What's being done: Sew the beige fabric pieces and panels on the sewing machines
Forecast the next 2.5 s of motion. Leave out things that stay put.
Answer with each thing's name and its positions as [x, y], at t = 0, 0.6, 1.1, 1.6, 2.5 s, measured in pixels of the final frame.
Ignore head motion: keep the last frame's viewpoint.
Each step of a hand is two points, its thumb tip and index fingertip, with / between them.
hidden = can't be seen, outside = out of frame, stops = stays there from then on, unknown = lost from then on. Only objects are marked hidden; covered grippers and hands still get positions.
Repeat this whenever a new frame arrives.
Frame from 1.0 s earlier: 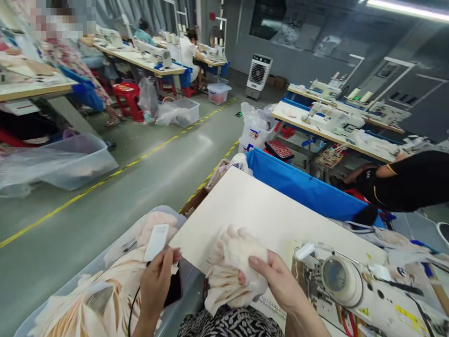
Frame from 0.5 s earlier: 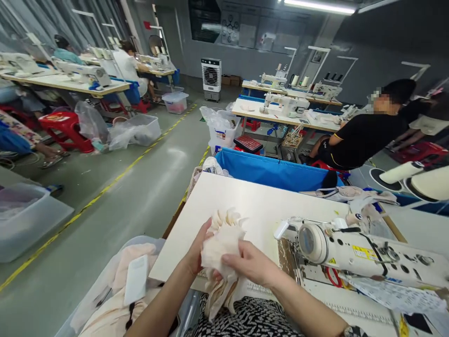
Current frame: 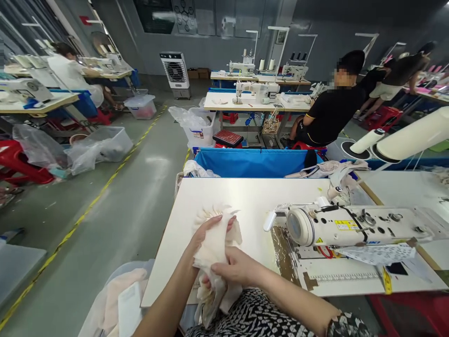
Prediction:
stack of beige fabric pieces: [216, 257] [207, 231] [203, 213] [205, 214] [197, 232]
left hand: [223, 217]/[229, 213] [211, 185]/[217, 179] [204, 165]/[207, 163] [212, 176]/[213, 180] [193, 275]/[187, 274]
right hand: [208, 271]/[205, 278] [223, 251]/[214, 251] [211, 235]/[207, 232] [207, 242]/[206, 240] [191, 269]/[190, 272]

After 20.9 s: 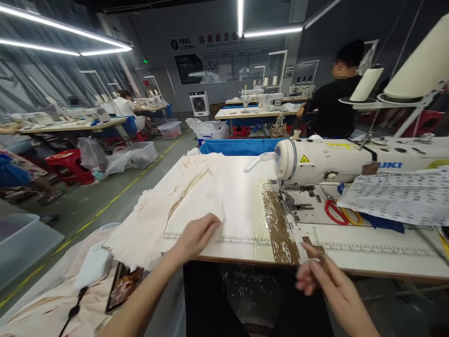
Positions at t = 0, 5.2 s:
single sheer beige fabric panel: [214, 192] [294, 232]
left hand: [216, 223]/[216, 229] [282, 217]/[285, 209]

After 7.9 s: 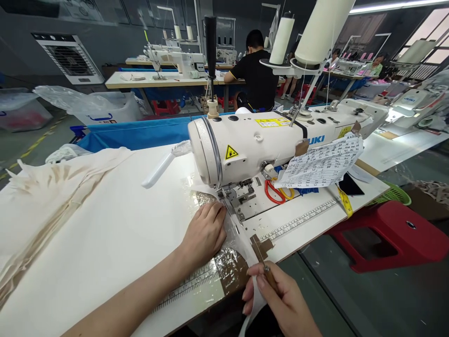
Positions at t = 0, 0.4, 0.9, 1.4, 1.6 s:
single sheer beige fabric panel: [237, 243] [238, 266] [240, 244] [231, 228] [229, 227]
wooden-handled awl: [268, 273] [264, 272] [251, 255] hidden hidden
left hand: [222, 223]/[228, 209] [215, 207]/[221, 209] [219, 204]/[222, 205] stops
right hand: [257, 272]/[247, 276] [253, 281]/[233, 279] [253, 263]/[241, 252] [240, 226]/[233, 222] [237, 228]/[231, 222]

